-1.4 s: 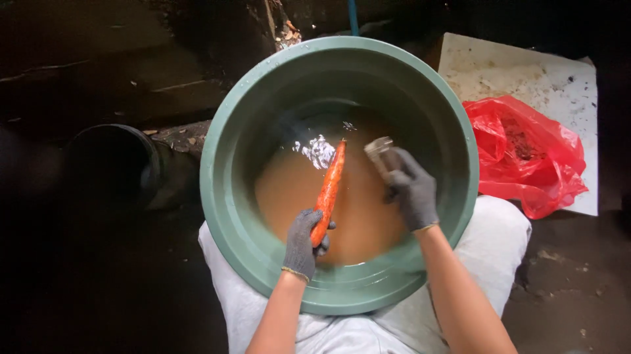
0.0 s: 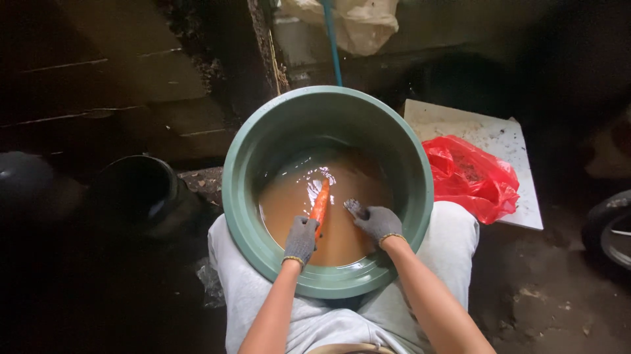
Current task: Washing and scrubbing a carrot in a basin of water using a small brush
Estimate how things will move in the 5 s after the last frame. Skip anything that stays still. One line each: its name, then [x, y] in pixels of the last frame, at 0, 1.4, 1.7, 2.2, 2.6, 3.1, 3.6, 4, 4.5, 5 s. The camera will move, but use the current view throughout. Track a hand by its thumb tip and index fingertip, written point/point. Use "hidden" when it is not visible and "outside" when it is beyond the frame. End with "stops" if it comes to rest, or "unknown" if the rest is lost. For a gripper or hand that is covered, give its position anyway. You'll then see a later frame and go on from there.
orange carrot: [320, 205] [332, 231] [334, 230] [331, 226] [327, 224] [314, 210] [318, 200] [319, 200] [308, 193] [317, 199]
small scrubbing brush: [357, 210] [345, 223] [346, 219] [341, 218] [344, 197] [352, 189] [339, 191] [341, 182] [351, 179] [335, 187]
left hand: [318, 223]/[312, 226] [327, 231]/[327, 234] [325, 232]/[329, 236] [323, 232]/[329, 238] [313, 235]/[322, 237] [303, 225]/[307, 228] [306, 209]/[308, 212] [304, 212]/[309, 211] [300, 206]/[300, 207] [309, 216]/[306, 213]
right hand: [353, 223]/[367, 223] [345, 234]/[350, 236] [348, 234]/[352, 224] [348, 229]/[349, 216] [348, 207]/[351, 202] [349, 196]/[364, 202] [345, 204]/[348, 194] [342, 190]/[348, 182] [346, 187]/[362, 186] [330, 202]/[337, 186]

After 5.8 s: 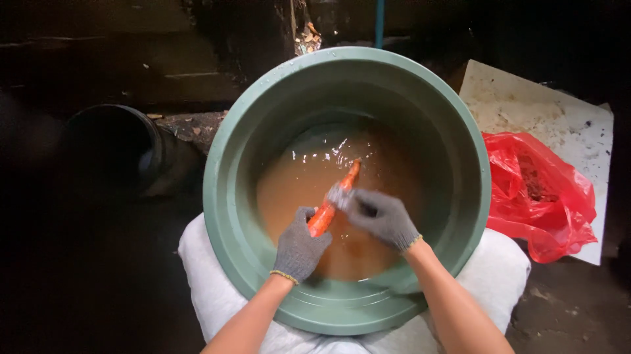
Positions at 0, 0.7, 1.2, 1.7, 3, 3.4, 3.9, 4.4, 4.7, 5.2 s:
small scrubbing brush: [346, 201] [361, 184] [341, 205] [391, 170] [364, 192] [369, 182] [372, 177] [370, 178] [365, 181] [391, 172]
left hand: [329, 236]/[314, 218] [325, 234]/[319, 210] [321, 229]/[312, 192] [322, 227]/[308, 193] [307, 226]/[310, 224] [307, 225]/[306, 222] [307, 227]/[310, 226] [307, 226]/[306, 225] [306, 225]/[305, 225] [297, 220]/[299, 217]
right hand: [345, 220]/[354, 199] [353, 204]/[368, 183] [340, 225]/[348, 200] [396, 180]/[401, 181] [369, 215]/[374, 187] [371, 204]/[378, 177] [368, 195]/[380, 177] [374, 197]/[378, 180] [369, 204]/[375, 183] [383, 183]/[400, 182]

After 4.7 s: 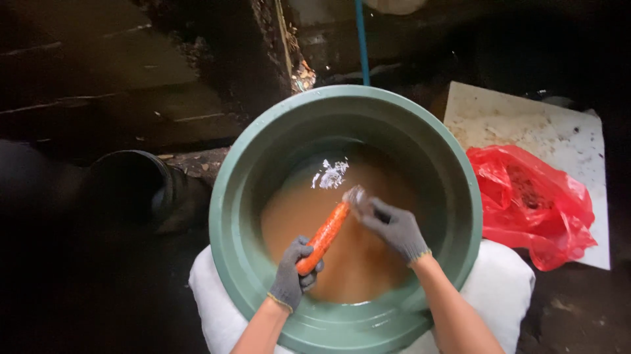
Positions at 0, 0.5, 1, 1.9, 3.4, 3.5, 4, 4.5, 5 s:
orange carrot: [327, 233] [319, 219] [313, 215] [323, 224] [317, 222] [318, 220] [320, 227] [324, 228] [323, 232]
small scrubbing brush: [360, 203] [386, 192] [381, 203] [326, 248] [337, 223] [333, 235] [340, 224] [339, 219] [339, 230]
left hand: [305, 249]/[305, 250] [296, 245]/[299, 242] [281, 239]/[300, 248] [289, 232]/[310, 243] [326, 249]/[308, 235] [328, 249]/[308, 235] [326, 248]/[311, 235] [329, 250]/[315, 239] [323, 260]/[317, 244]
right hand: [366, 225]/[371, 204] [378, 203]/[395, 201] [377, 216]/[396, 218] [332, 271]/[330, 240] [339, 242]/[345, 220] [337, 253]/[337, 229] [343, 241]/[347, 221] [342, 235]/[348, 220] [355, 244]/[347, 231]

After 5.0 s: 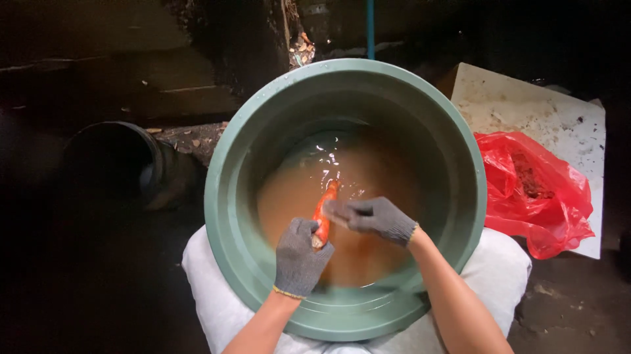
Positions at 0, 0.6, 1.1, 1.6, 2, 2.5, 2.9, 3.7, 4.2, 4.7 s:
small scrubbing brush: [339, 212] [337, 209] [376, 184] [341, 200] [345, 202] [346, 205] [342, 220] [345, 212] [347, 212] [384, 178]
left hand: [323, 243]/[318, 226] [321, 246]/[315, 234] [321, 250]/[316, 233] [320, 245]/[318, 231] [322, 245]/[323, 226] [331, 231]/[321, 214] [333, 231]/[320, 214] [334, 228]/[316, 211] [332, 229]/[314, 211] [321, 226]/[297, 208]
right hand: [356, 227]/[348, 214] [349, 223]/[339, 206] [371, 195]/[383, 207] [349, 208]/[349, 204] [351, 213]/[352, 201] [354, 220]/[350, 203] [352, 237]/[343, 206] [352, 239]/[348, 210] [351, 235]/[352, 208] [395, 175]/[381, 183]

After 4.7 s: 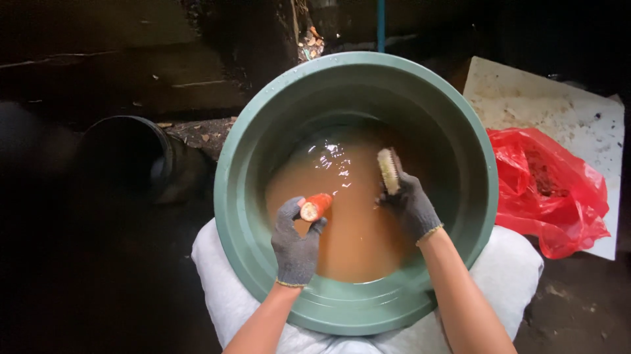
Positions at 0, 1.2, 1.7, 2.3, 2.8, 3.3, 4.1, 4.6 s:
small scrubbing brush: [389, 171] [343, 201] [340, 199] [339, 211] [356, 200] [345, 210] [383, 185] [359, 193]
left hand: [325, 218]/[302, 200] [317, 213]/[296, 199] [325, 217]/[304, 204] [329, 218]/[303, 204] [326, 215]/[303, 204] [325, 216]/[304, 203] [323, 216]/[302, 204] [313, 212]/[295, 201]
right hand: [400, 168]/[387, 176] [343, 218]/[350, 208] [340, 220]/[347, 209] [341, 232]/[347, 228] [347, 212]/[360, 224] [350, 220]/[353, 227] [377, 200]/[394, 201] [354, 214]/[364, 203]

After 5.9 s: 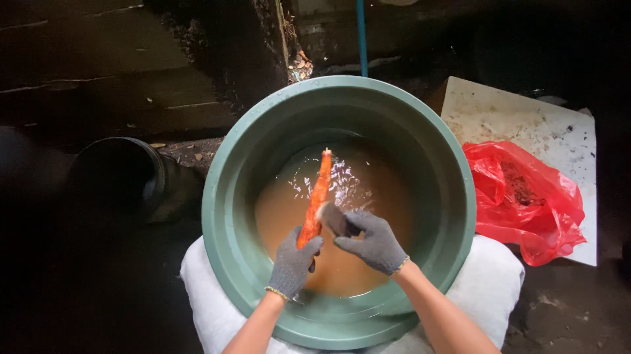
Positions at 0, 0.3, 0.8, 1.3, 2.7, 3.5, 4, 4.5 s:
orange carrot: [317, 202] [332, 215] [328, 220] [306, 212] [329, 229] [323, 221] [321, 217] [328, 222]
small scrubbing brush: [335, 220] [363, 184] [359, 202] [367, 188] [339, 212] [343, 207] [332, 203] [347, 200]
left hand: [317, 241]/[317, 238] [327, 258]/[321, 255] [322, 260]/[317, 258] [311, 232]/[308, 240] [311, 238]/[317, 269] [296, 232]/[316, 252] [291, 229]/[316, 232] [304, 237]/[320, 242]
right hand: [339, 244]/[336, 216] [363, 209]/[370, 184] [365, 223]/[371, 197] [361, 204]/[380, 200] [346, 233]/[347, 209] [336, 228]/[348, 203] [332, 226]/[341, 193] [343, 224]/[352, 191]

